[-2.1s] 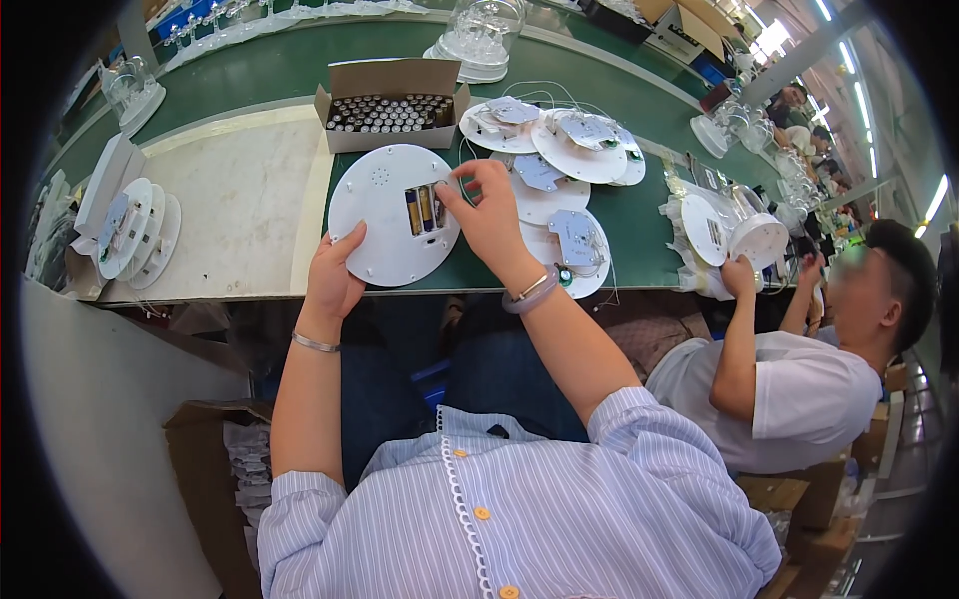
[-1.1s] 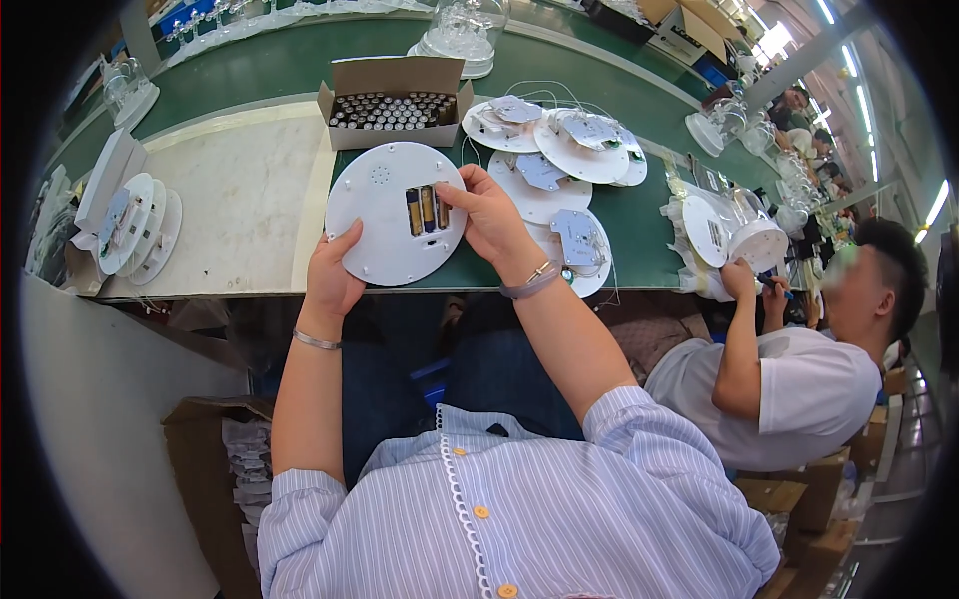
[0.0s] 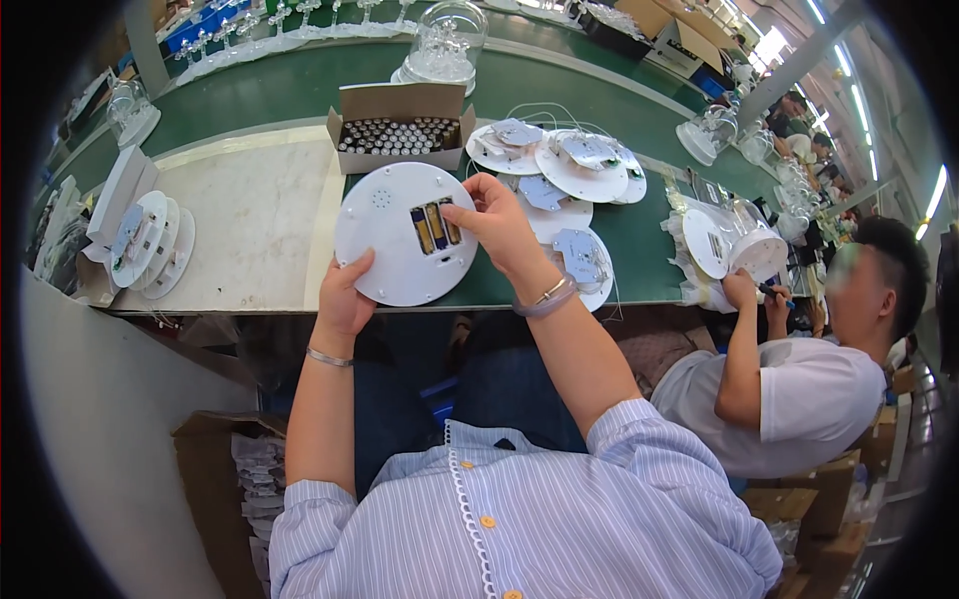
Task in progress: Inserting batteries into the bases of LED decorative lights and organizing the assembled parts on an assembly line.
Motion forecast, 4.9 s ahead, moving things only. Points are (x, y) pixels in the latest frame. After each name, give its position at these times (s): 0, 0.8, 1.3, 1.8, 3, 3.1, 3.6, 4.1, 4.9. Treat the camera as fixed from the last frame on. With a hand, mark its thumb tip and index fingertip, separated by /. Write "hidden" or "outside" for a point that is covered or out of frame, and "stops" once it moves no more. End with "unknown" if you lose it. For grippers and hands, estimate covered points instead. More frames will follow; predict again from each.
white round LED light base: (406, 234) (388, 214) (431, 271) (227, 385) (190, 366) (187, 392) (180, 422) (139, 402) (139, 425)
left hand: (367, 248)/(371, 221) (348, 231)/(354, 205) (353, 264)/(392, 238) (195, 374)/(221, 293) (187, 376)/(210, 308) (178, 384)/(192, 316) (180, 420)/(178, 355) (165, 485)/(150, 457) (178, 499)/(159, 459)
right hand: (442, 210)/(455, 196) (454, 221)/(463, 205) (426, 267)/(443, 217) (474, 364)/(483, 379) (486, 372)/(473, 387) (488, 380)/(472, 390) (491, 379)/(463, 388) (486, 456)/(461, 465) (477, 472)/(458, 466)

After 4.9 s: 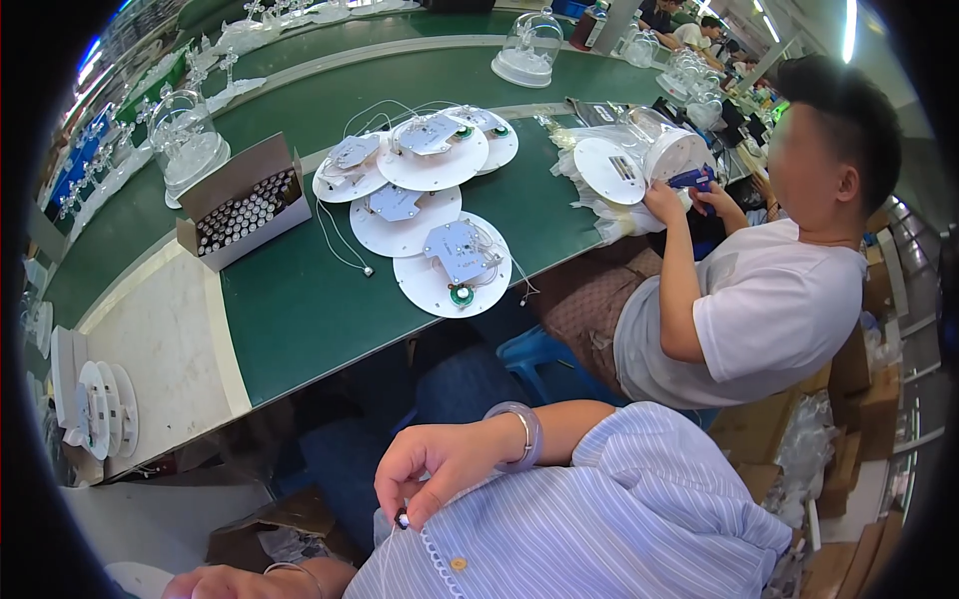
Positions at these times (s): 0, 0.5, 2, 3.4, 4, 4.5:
white round LED light base: (142, 583) hidden (163, 477) (531, 219) (532, 214) (519, 213)
left hand: outside outside (204, 550)/(170, 532) (263, 331)/(257, 316) (277, 337)/(278, 329) (283, 338)/(283, 330)
right hand: (415, 527)/(401, 523) (404, 524)/(402, 519) (368, 411)/(351, 377) (573, 228)/(556, 232) (557, 236)/(571, 219) (528, 236)/(557, 213)

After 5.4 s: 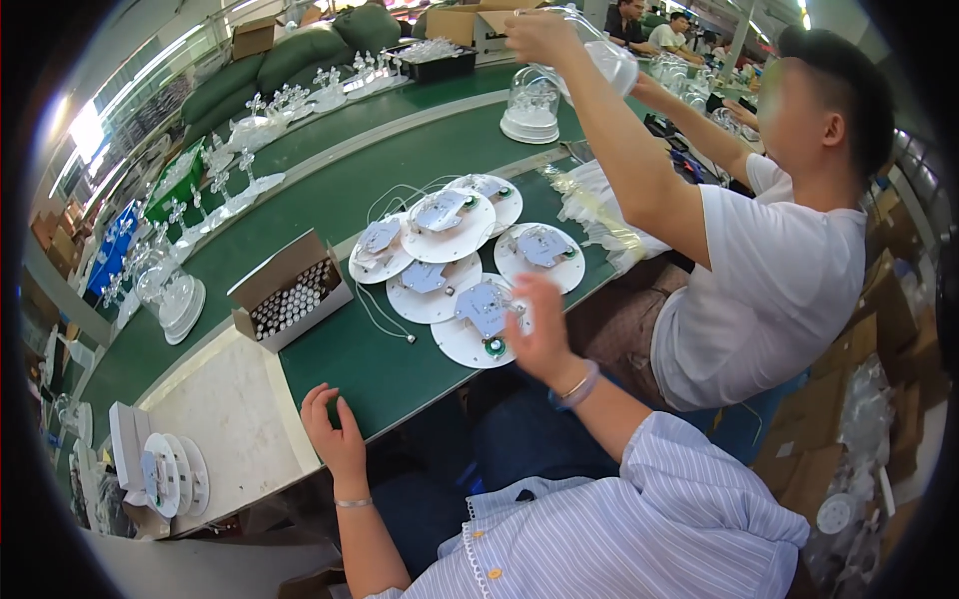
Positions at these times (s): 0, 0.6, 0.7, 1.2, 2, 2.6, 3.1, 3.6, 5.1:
left hand: (339, 402)/(334, 393) (339, 396)/(335, 392) (338, 396)/(334, 397) (326, 393)/(321, 394) (333, 405)/(320, 412) (364, 374)/(355, 378) (372, 381)/(366, 382) (393, 391)/(367, 382) (392, 389)/(368, 384)
right hand: (511, 315)/(514, 292) (375, 388)/(378, 381) (375, 386)/(380, 381) (374, 388)/(381, 383) (377, 390)/(382, 384) (385, 369)/(381, 362) (386, 380)/(383, 373) (393, 389)/(392, 386) (394, 389)/(391, 381)

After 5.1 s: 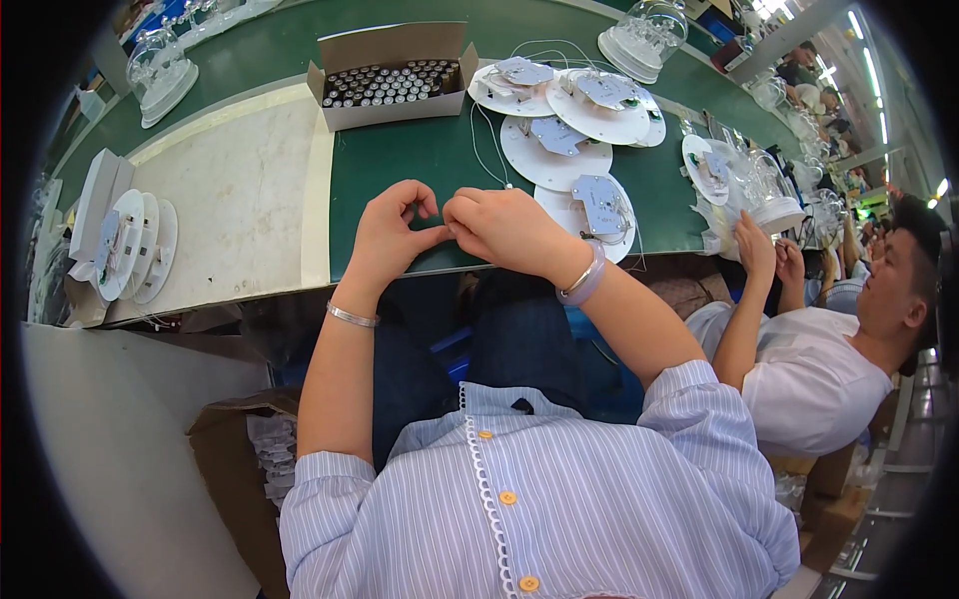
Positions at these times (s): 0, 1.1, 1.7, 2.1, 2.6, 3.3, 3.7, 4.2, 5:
white round LED light base: (117, 244) (117, 244) (117, 244) (117, 244) (117, 244) (117, 244) (121, 236) (114, 181) (411, 208)
left hand: (451, 232)/(428, 213) (450, 239)/(431, 218) (454, 240)/(431, 216) (458, 244)/(434, 220) (459, 232)/(436, 213) (105, 299)/(113, 298) (115, 271)/(121, 278) (110, 263)/(111, 273) (345, 187)/(340, 174)
right hand: (458, 233)/(461, 223) (455, 239)/(459, 231) (461, 226)/(461, 217) (466, 236)/(463, 232) (467, 233)/(462, 224) (439, 215)/(447, 220) (442, 219)/(449, 222) (440, 221)/(449, 224) (478, 179)/(464, 165)

